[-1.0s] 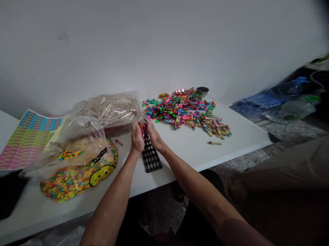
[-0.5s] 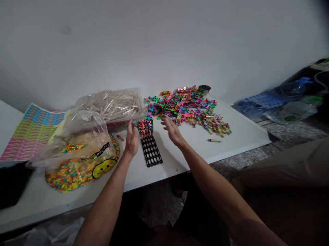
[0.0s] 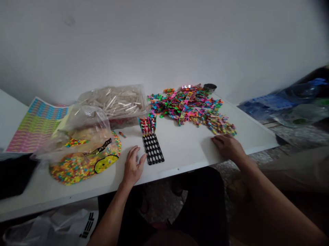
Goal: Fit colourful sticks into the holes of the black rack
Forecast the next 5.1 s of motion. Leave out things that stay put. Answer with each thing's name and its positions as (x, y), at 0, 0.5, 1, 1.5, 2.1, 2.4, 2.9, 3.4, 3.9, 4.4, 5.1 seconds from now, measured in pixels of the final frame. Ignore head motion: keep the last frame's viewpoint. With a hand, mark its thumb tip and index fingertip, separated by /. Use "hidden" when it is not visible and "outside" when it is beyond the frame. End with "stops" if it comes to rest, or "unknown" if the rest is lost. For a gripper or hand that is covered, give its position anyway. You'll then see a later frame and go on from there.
small candy-filled stick with red tip: (216, 138) (184, 138) hidden hidden hidden hidden (160, 174) (153, 178) (153, 179) (154, 182) (155, 187)
colourful toy stick with purple end: (182, 115) (182, 115) (182, 115) (184, 113) (176, 140) (169, 152) (139, 162) (143, 165) (140, 165) (142, 163) (143, 166)
left hand: (144, 155)/(141, 148) (136, 148)/(134, 145) (136, 141)/(132, 138) (136, 156)/(133, 153) (160, 145)/(152, 133) (176, 163)/(170, 164) (140, 156)/(142, 157) (144, 159)/(146, 159) (145, 160)/(146, 157) (149, 160)/(149, 156) (149, 163)/(149, 160)
right hand: (213, 140)/(212, 140) (184, 138)/(185, 137) unknown

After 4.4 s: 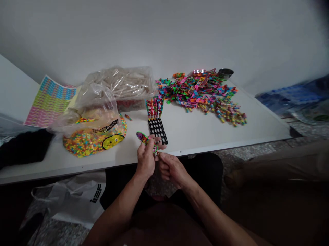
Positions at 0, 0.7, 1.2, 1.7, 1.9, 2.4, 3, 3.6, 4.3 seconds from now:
colourful toy stick with purple end: (147, 141) (147, 144) (144, 143) (143, 143) (142, 144) (150, 141) (153, 115) stops
left hand: (153, 138)/(153, 136) (153, 141)/(153, 139) (150, 140)/(149, 138) (149, 142)/(150, 139) (148, 143)/(149, 140) (146, 134)/(156, 136) (155, 145)/(155, 139) stops
right hand: (160, 152)/(157, 161) (160, 156)/(156, 162) (157, 156)/(154, 159) (156, 160)/(150, 151) (154, 160)/(148, 150) (152, 159)/(154, 164) (150, 122)/(152, 123) (149, 124)/(152, 127) (149, 123)/(152, 126)

